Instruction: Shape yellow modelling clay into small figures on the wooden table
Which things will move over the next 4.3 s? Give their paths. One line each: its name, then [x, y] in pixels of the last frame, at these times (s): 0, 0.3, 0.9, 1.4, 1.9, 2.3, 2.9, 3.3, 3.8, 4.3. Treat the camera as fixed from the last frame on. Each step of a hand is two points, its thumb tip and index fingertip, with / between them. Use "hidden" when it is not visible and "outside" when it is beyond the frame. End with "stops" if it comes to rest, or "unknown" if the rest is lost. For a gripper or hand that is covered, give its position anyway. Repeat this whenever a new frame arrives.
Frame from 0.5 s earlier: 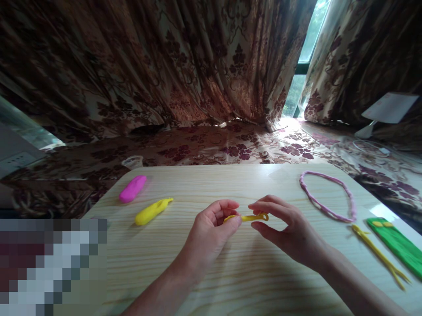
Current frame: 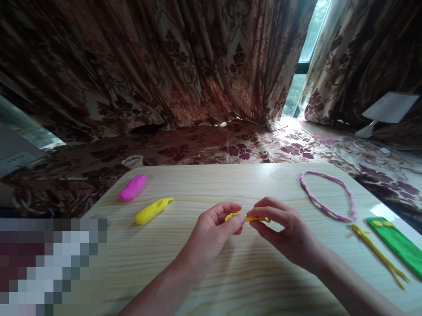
small yellow clay spoon: [248, 219] [247, 219] [250, 217] [248, 220] [250, 212] [249, 215] [247, 218] [243, 236] [242, 239] [244, 243]
left hand: [243, 215]/[243, 211] [249, 221]/[244, 209] [242, 215]/[246, 218] [240, 213]/[240, 215] [239, 208]/[241, 213] [242, 214]/[240, 227] [242, 212]/[243, 217] [248, 222]/[248, 228] [251, 226]/[255, 228] [253, 228]/[258, 231]

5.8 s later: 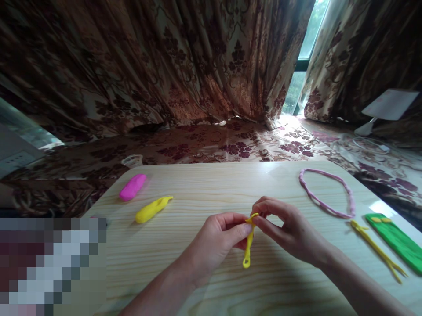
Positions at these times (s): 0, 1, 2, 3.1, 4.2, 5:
small yellow clay spoon: [250, 239] [251, 247] [254, 239] [250, 210] [260, 214] [371, 239]
left hand: [254, 225]/[262, 223] [256, 242]/[269, 242] [256, 232]/[263, 225] [240, 209]/[245, 213] [231, 201]/[234, 208] [234, 209]/[229, 202]
right hand: [257, 219]/[254, 221] [258, 232]/[255, 236] [255, 216]/[252, 217] [255, 217]/[249, 212] [269, 220]/[261, 218] [379, 250]/[374, 244]

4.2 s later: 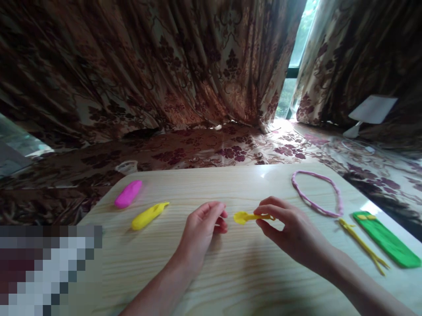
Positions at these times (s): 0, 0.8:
small yellow clay spoon: [254, 217] [356, 236]
right hand: [262, 222]/[254, 221] [362, 247]/[358, 241]

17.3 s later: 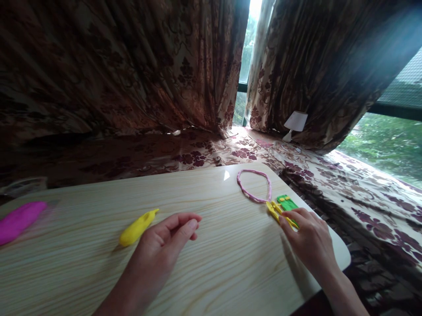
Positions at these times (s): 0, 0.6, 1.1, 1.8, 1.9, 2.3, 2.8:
large yellow clay lump: [137, 228] [133, 229] [145, 245] [150, 248] [151, 242] [147, 250] [152, 245]
left hand: [194, 222]/[197, 220] [143, 233]/[150, 225] [158, 237]/[169, 247] [158, 233]/[163, 257] [163, 243]/[171, 246] [160, 229]/[165, 258] [163, 231]/[161, 260]
right hand: [282, 219]/[282, 217] [174, 228]/[162, 219] [164, 245]/[149, 240] [167, 244]/[159, 241] [172, 234]/[168, 243] [170, 247]/[155, 238] [176, 237]/[165, 236]

